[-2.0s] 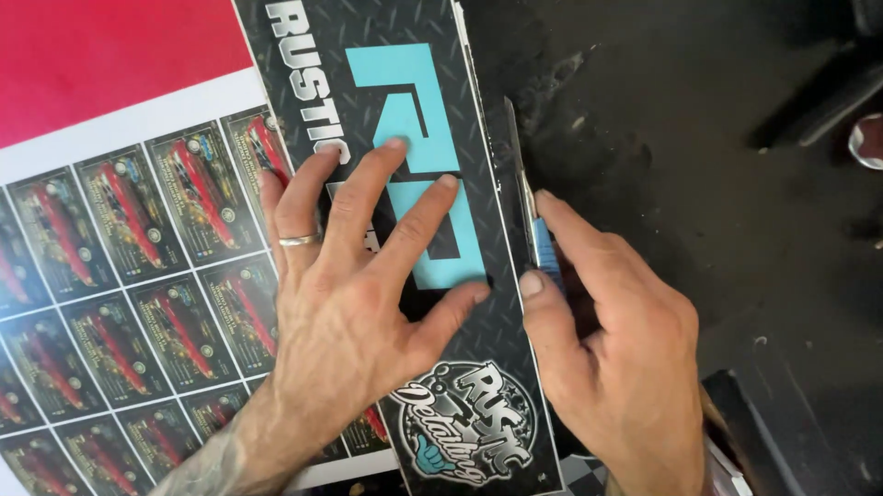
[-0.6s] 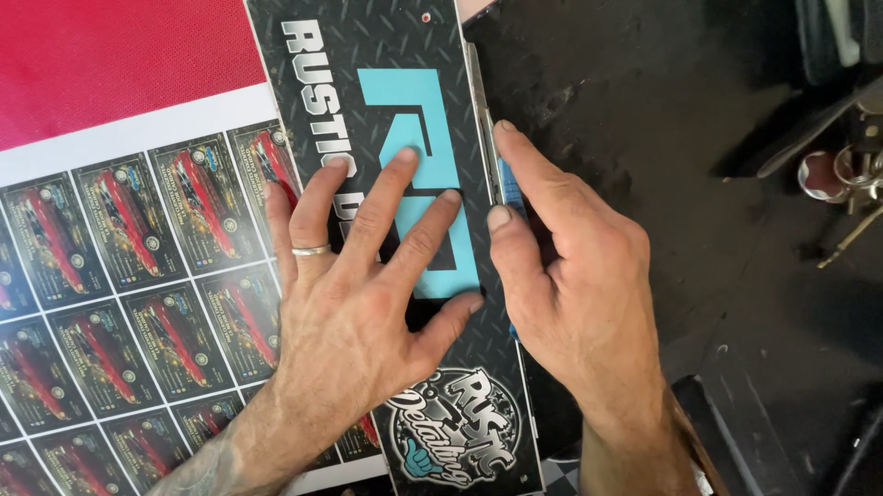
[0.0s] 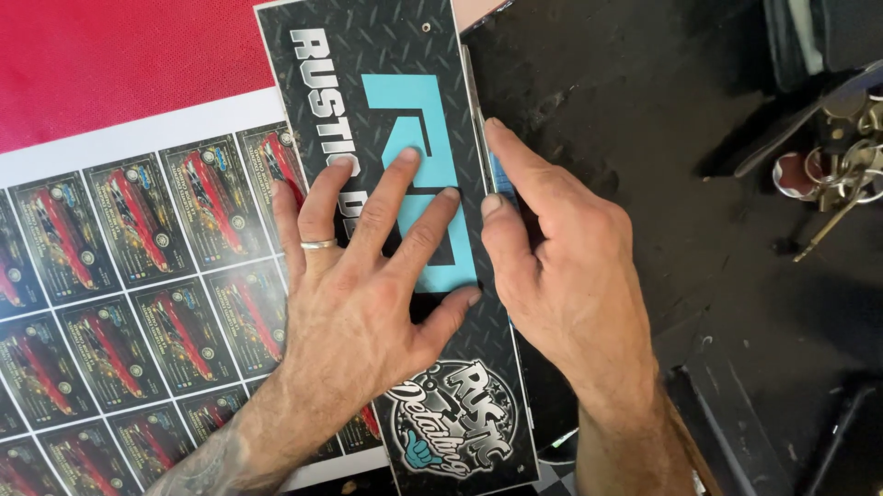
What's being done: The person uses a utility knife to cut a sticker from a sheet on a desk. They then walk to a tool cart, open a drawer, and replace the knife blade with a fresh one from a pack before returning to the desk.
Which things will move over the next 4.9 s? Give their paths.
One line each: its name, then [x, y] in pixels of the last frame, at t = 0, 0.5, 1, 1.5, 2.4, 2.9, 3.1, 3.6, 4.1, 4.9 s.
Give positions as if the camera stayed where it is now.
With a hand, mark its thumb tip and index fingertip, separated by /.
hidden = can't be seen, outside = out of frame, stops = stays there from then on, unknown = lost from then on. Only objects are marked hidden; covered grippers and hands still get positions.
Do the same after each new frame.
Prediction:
blue utility knife: [498, 172] [512, 233] [531, 310] [533, 342] outside [751, 70] [681, 188] stops
black Rustic Detailing sign: [396, 237] [395, 229] [392, 223] [393, 223] [410, 257] [421, 247] [396, 275] [376, 334] [387, 361] [107, 437]
sheet of red car stickers: [193, 306] [193, 306] [193, 306] [193, 306] [193, 306] [193, 306] [193, 306] [150, 444] [163, 450] [179, 395]
left hand: [475, 298]/[450, 197] [475, 295]/[447, 195] [476, 292]/[449, 198] [474, 291]/[449, 195] [467, 301]/[436, 211] [385, 152]/[244, 31] [311, 210]/[185, 62] unknown
right hand: [500, 201]/[492, 127] [512, 249]/[502, 180] [526, 319]/[513, 248] [532, 355]/[516, 281] [552, 16]/outside [651, 119]/[708, 50] [499, 195]/[487, 150] [532, 336]/[501, 313] outside/[516, 439] [625, 412]/[605, 402]

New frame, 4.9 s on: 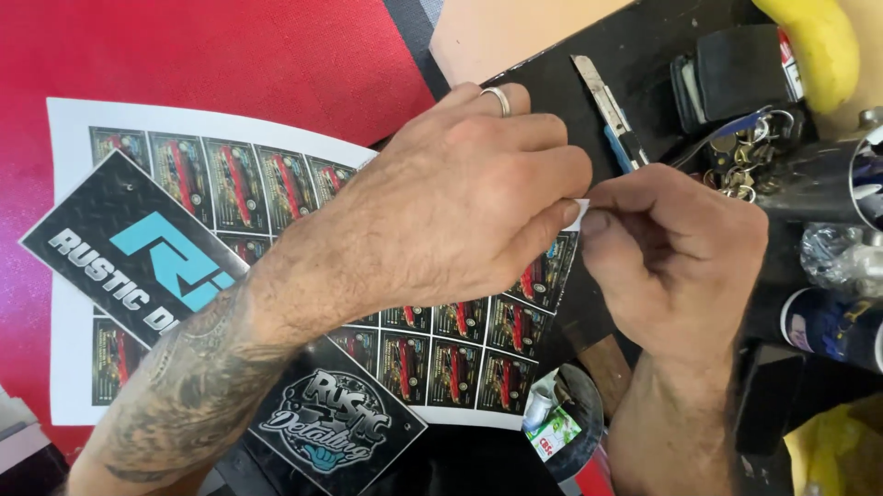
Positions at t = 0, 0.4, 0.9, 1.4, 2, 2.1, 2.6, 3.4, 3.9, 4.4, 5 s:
blue utility knife: [613, 127] [613, 127] [613, 127] [613, 127] [613, 127] [613, 127] [613, 127] [626, 133] [289, 436] outside outside
sheet of red car stickers: [310, 269] [304, 269] [307, 274] [313, 272] [313, 277] [315, 278] [311, 279] [275, 277] stops
left hand: [580, 206]/[538, 205] [579, 203]/[543, 206] [563, 172]/[545, 181] [557, 171]/[542, 178] [557, 166]/[539, 176] [558, 164]/[540, 173] [554, 159]/[535, 164] [558, 181]/[570, 127] [229, 398]/[262, 347] outside outside
right hand: [593, 212]/[585, 214] [593, 218]/[587, 224] [550, 290]/[550, 302] [552, 294]/[555, 295] [565, 295]/[554, 287] [563, 302]/[550, 290] [556, 294]/[546, 293] [615, 172]/[648, 145] [342, 433]/[394, 360] outside outside

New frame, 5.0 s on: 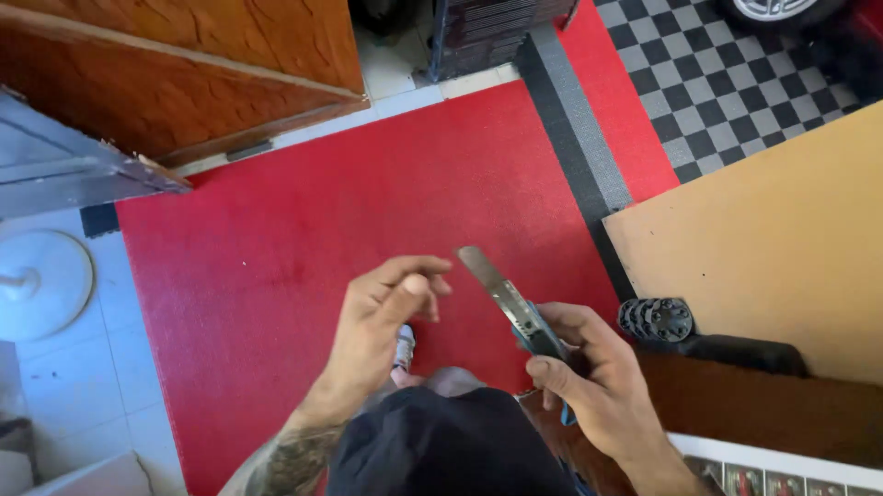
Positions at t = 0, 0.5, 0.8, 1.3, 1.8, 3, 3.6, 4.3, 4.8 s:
blue utility knife: [524, 324] outside outside outside outside outside outside outside outside
left hand: [423, 279]/[446, 268] outside outside outside outside outside outside outside outside
right hand: [531, 361]/[534, 319] outside/[565, 3] outside outside outside outside outside outside outside

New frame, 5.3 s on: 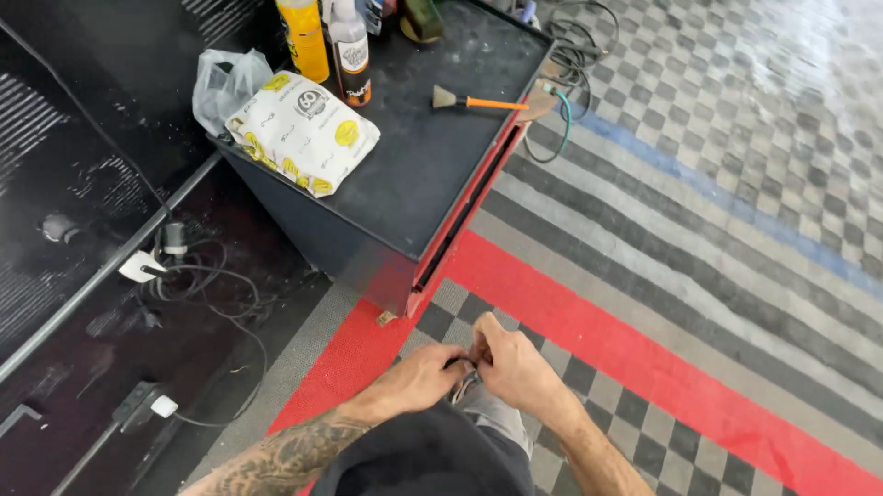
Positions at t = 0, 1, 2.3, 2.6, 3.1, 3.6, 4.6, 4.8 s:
blue utility knife: [462, 366] [464, 132] [545, 230] [553, 230] [552, 214] [540, 181] [550, 109] [546, 103]
red tool drawer: [466, 207] hidden [507, 180] stops
steel snap-off blade: hidden hidden hidden hidden hidden [527, 131] [548, 64] [553, 58]
left hand: [467, 363]/[467, 376] [469, 133]/[462, 139] [527, 217]/[522, 224] [542, 214]/[535, 224] [542, 197]/[533, 206] [538, 160]/[526, 168] [566, 81]/[547, 90] [558, 80]/[544, 86]
right hand: [490, 360]/[482, 348] [477, 123]/[472, 111] [554, 124]/[548, 118] [529, 141]/[528, 141] [510, 173]/[503, 176] [541, 128]/[539, 131] [563, 76]/[559, 73] [566, 75]/[560, 72]

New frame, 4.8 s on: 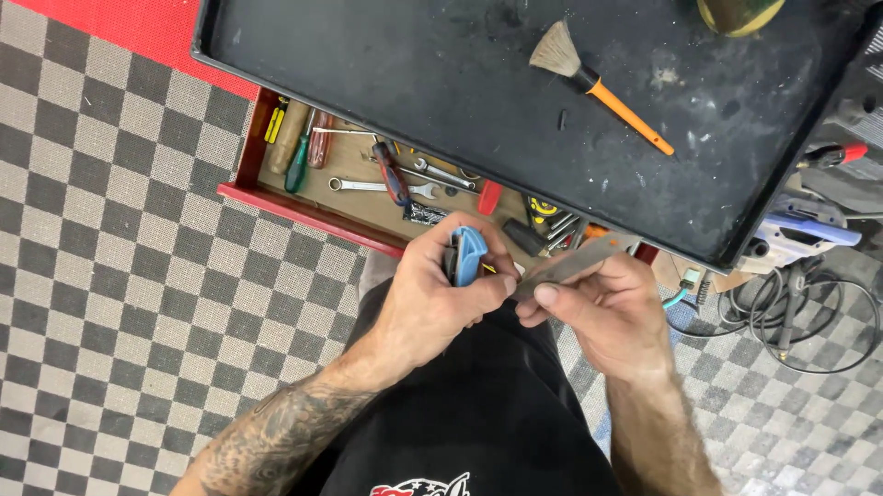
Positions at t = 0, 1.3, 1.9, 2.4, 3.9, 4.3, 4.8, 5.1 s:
blue utility knife: [465, 259] [468, 288] [490, 268] [499, 231] [415, 176] [418, 179] [476, 173] [464, 173]
steel snap-off blade: [568, 266] [586, 261] [579, 168] [579, 168] [569, 175] [582, 177] [581, 252] [588, 255]
steel snap-off blade: hidden hidden hidden hidden [521, 216] [486, 240] [501, 297] [507, 312]
left hand: [517, 280]/[505, 253] [524, 299]/[514, 268] [489, 276]/[513, 234] [481, 277]/[484, 210] [490, 197]/[482, 191] [476, 206]/[461, 191] [556, 230]/[545, 222] [559, 233]/[547, 231]
right hand: [541, 295]/[547, 284] [555, 288]/[554, 275] [562, 213]/[548, 195] [536, 231]/[537, 213] [580, 176]/[578, 163] [584, 185]/[589, 175] [597, 238]/[577, 239] [614, 275]/[586, 231]

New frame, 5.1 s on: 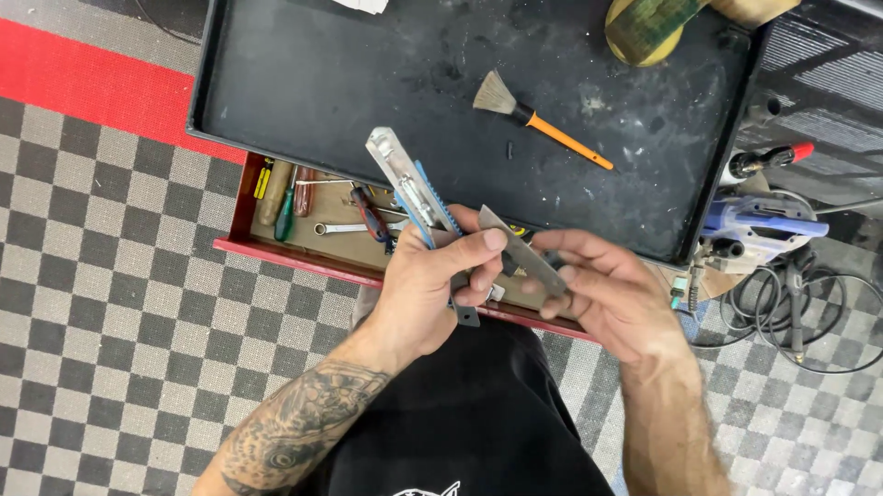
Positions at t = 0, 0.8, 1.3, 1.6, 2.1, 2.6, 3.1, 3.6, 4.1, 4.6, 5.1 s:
blue utility knife: [414, 197] [450, 285] [386, 243] [396, 245] [414, 241] [403, 144] [354, 115] [372, 151] [416, 171] [447, 193] [455, 199]
steel snap-off blade: [524, 252] [537, 297] [518, 284] [512, 293] [510, 297] [519, 225] [509, 206] [473, 199] [481, 207] [472, 210] [463, 205]
steel snap-off blade: [465, 311] [432, 283] [359, 239] [378, 246] [400, 244] [440, 216] [422, 147] [407, 152] [385, 159] [385, 156] [388, 150]
small black knife slider: [550, 259] [581, 265] [570, 301] [565, 308] [557, 306] hidden hidden hidden hidden [509, 235] [504, 241]
left hand: [500, 238]/[490, 238] [498, 319]/[515, 301] [469, 274]/[476, 264] [466, 278]/[472, 274] [465, 280]/[472, 279] [437, 165]/[432, 150] [371, 109]/[376, 91] [363, 143]/[396, 124] [425, 166]/[453, 148] [481, 200]/[481, 182] [483, 204]/[487, 195]
right hand: [564, 274]/[537, 239] [580, 299]/[558, 234] [576, 325]/[560, 283] [578, 320]/[557, 283] [573, 306]/[547, 283] [558, 240]/[556, 242] [543, 225]/[539, 228] [514, 218]/[511, 220] [520, 232]/[516, 231] [509, 241]/[520, 223] [508, 257]/[500, 221]

